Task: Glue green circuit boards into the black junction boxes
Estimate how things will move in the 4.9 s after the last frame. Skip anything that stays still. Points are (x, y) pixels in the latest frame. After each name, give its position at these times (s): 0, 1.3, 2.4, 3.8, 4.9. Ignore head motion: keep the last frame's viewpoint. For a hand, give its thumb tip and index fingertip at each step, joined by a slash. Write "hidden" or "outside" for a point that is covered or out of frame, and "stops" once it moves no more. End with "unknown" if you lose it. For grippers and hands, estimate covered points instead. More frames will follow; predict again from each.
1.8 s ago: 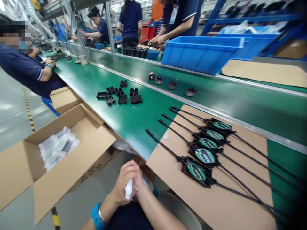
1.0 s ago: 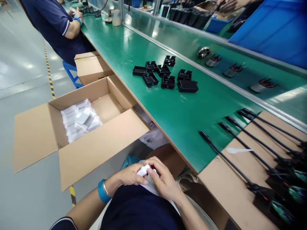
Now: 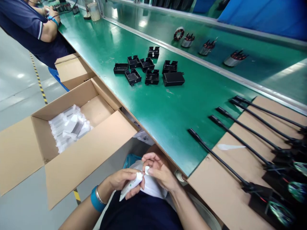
white glue tube: (131, 185) (138, 181) (131, 188) (141, 175) (138, 168)
small white tube cap: (147, 171) (146, 180) (148, 183) (146, 175) hidden
left hand: (137, 174)/(143, 188) (143, 182)/(139, 191) (148, 180)/(143, 194) (144, 177)/(137, 180) (136, 165)/(137, 166)
right hand: (149, 170)/(145, 159) (148, 182)/(142, 181) (150, 184)/(146, 185) (148, 175)/(150, 180) unknown

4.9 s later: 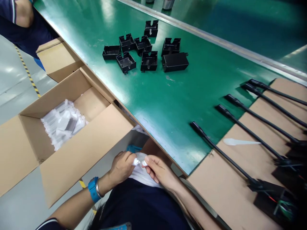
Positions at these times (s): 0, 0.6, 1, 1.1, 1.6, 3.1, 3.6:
white glue tube: (136, 162) (134, 163) (135, 162) (135, 160) (136, 159) (118, 153) (152, 171)
left hand: (134, 160)/(135, 160) (133, 161)/(134, 162) (133, 161)/(134, 161) (135, 162)/(136, 158) (135, 163)/(138, 158) (120, 156)/(121, 151) (159, 183)/(160, 171)

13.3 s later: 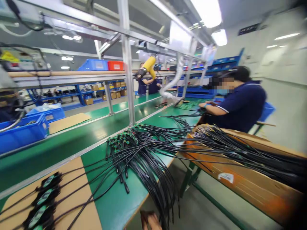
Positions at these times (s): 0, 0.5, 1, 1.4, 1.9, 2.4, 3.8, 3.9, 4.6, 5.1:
white glue tube: hidden outside (36, 155) (36, 159) (34, 160) (37, 160) (30, 168) (31, 168) (36, 166) (35, 165)
translucent plastic nozzle: hidden outside (28, 172) (30, 173) (28, 174) (31, 173) (19, 185) (20, 185) (27, 180) (26, 179)
right hand: (137, 222)/(139, 207) (53, 224)/(45, 224) (29, 150)/(36, 157) (29, 154)/(37, 161) (28, 155)/(36, 162) (32, 155)/(39, 162) (26, 164)/(32, 172) (26, 164)/(32, 172) (33, 160)/(39, 167) (32, 159)/(38, 166)

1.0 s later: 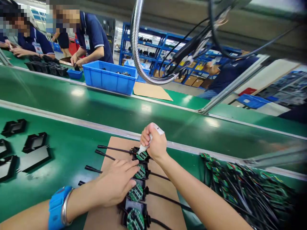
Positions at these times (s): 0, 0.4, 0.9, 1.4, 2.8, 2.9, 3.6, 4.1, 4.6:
white glue tube: (153, 135) (145, 134) (144, 135) (150, 140) (145, 148) (146, 148) (154, 152) (155, 153) (145, 169)
translucent plastic nozzle: (141, 149) (137, 145) (136, 147) (141, 151) (132, 159) (133, 160) (141, 161) (141, 161) (127, 177)
left hand: (134, 182)/(142, 171) (136, 177)/(142, 165) (136, 177)/(142, 165) (135, 177)/(141, 165) (128, 200)/(140, 184) (128, 201)/(140, 184) (130, 206)/(140, 185) (127, 218)/(138, 194) outside/(137, 212)
right hand: (151, 123)/(149, 135) (142, 124)/(143, 135) (142, 125)/(143, 136) (148, 129)/(148, 141) (142, 138)/(142, 151) (143, 138)/(143, 151) (152, 141)/(153, 154) (155, 142)/(155, 155) (142, 160)/(141, 174)

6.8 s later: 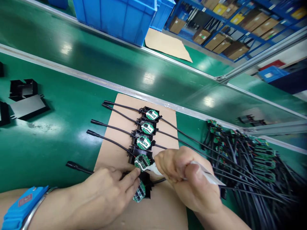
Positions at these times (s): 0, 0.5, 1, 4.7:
white glue tube: (189, 172) (188, 165) (167, 191) hidden
translucent plastic nozzle: (153, 168) (151, 159) (132, 190) hidden
left hand: (124, 198)/(140, 181) (125, 204)/(141, 188) (120, 224)/(137, 216) (106, 184)/(117, 180)
right hand: (197, 165)/(184, 180) (198, 157)/(185, 171) (171, 178)/(162, 194) unknown

